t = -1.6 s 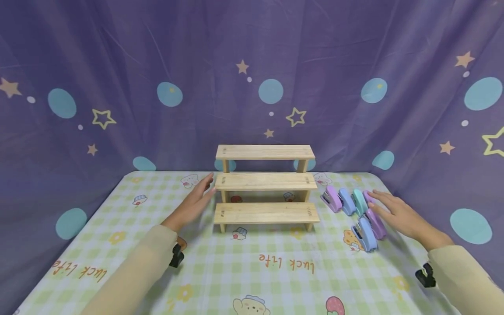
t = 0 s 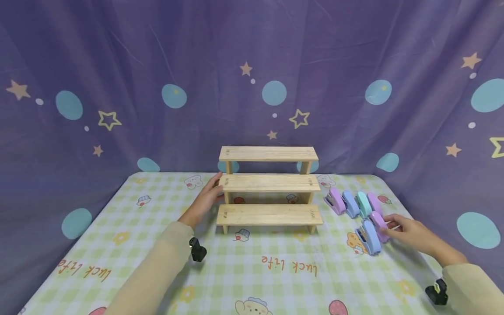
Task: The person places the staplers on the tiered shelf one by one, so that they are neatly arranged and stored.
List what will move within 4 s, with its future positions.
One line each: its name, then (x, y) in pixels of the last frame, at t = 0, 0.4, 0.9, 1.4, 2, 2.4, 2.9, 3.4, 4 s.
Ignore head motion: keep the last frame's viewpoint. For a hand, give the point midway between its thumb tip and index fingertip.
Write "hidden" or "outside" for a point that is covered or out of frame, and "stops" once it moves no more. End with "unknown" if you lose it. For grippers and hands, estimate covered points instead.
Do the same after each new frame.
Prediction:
purple mini stapler: (380, 227) (380, 226) (380, 226) (380, 224) (376, 211) (365, 199) (337, 181) (305, 168) (274, 155)
right hand: (375, 227) (373, 229) (373, 229) (375, 226) (375, 213) (364, 203) (335, 187) (303, 172) (271, 158)

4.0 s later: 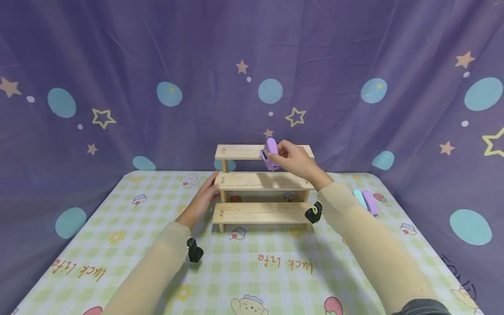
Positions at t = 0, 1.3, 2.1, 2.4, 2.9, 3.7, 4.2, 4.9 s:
purple mini stapler: (270, 154) (248, 142) stops
right hand: (267, 156) (241, 145) (240, 144) (241, 143) (252, 146) (285, 155) (312, 174) (347, 200)

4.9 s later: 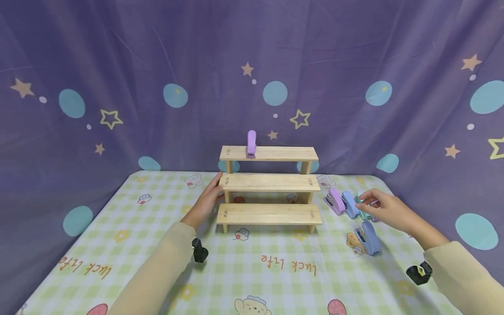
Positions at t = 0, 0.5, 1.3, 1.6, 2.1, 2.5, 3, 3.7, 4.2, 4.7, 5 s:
blue mini stapler: (370, 238) (370, 238) (369, 238) (369, 239) (368, 239) (368, 239) (365, 227) (356, 204) (336, 188) (321, 172) (310, 163)
right hand: (351, 202) (361, 220) (365, 244) (367, 245) (367, 244) (367, 243) (364, 230) (355, 210) (335, 195) (316, 178) (306, 169)

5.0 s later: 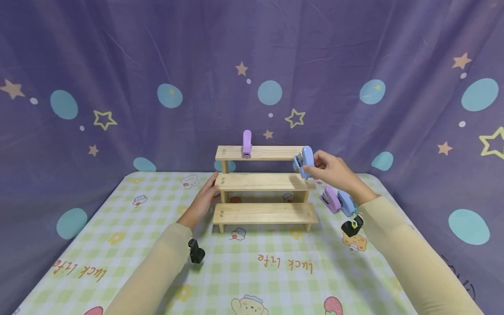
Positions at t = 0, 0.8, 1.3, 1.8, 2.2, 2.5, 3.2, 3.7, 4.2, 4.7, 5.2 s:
blue mini stapler: (305, 162) (283, 139) (280, 142) stops
right hand: (301, 168) (280, 144) (276, 146) (274, 147) (272, 148) (272, 148) (274, 145) (290, 146) (306, 148) (320, 156) (324, 170)

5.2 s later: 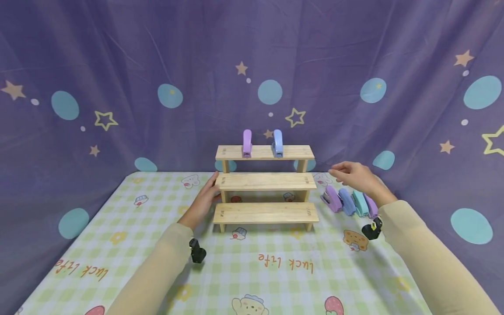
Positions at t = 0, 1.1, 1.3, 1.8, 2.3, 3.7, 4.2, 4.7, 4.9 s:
purple mini stapler: (332, 199) (332, 199) (332, 199) (332, 200) (330, 200) (337, 192) (337, 181) (322, 175) (315, 175)
right hand: (324, 170) (329, 194) (330, 196) (327, 203) (324, 206) (332, 196) (332, 184) (320, 181) (312, 181)

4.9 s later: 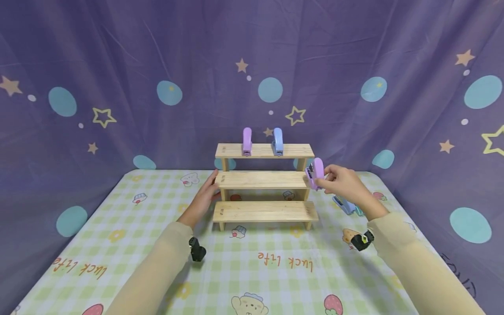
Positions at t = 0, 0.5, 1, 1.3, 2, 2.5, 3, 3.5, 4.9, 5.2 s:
purple mini stapler: (315, 174) (291, 174) (267, 174) (258, 174) (247, 174) stops
right hand: (312, 180) (288, 180) (264, 181) (254, 179) (242, 180) (240, 178) (239, 178) (241, 177) (287, 175) (302, 175)

